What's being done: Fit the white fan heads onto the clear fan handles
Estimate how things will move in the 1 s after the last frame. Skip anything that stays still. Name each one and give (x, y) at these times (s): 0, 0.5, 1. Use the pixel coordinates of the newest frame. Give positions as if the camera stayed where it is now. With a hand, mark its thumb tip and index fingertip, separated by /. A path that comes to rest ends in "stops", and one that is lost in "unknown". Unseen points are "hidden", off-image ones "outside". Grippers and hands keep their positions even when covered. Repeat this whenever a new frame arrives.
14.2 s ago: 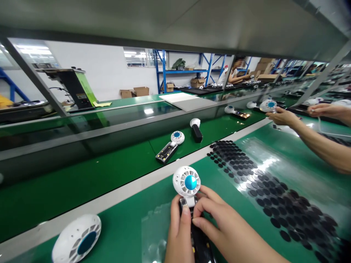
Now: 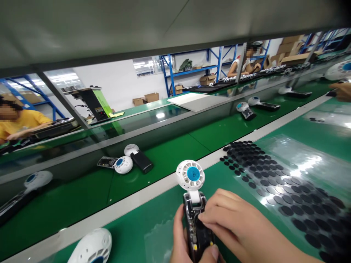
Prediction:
handheld fan with white head and clear handle: (195, 208) (188, 211) (188, 222)
right hand: (208, 220)/(206, 235) (211, 232)/(193, 230) (231, 248)/outside

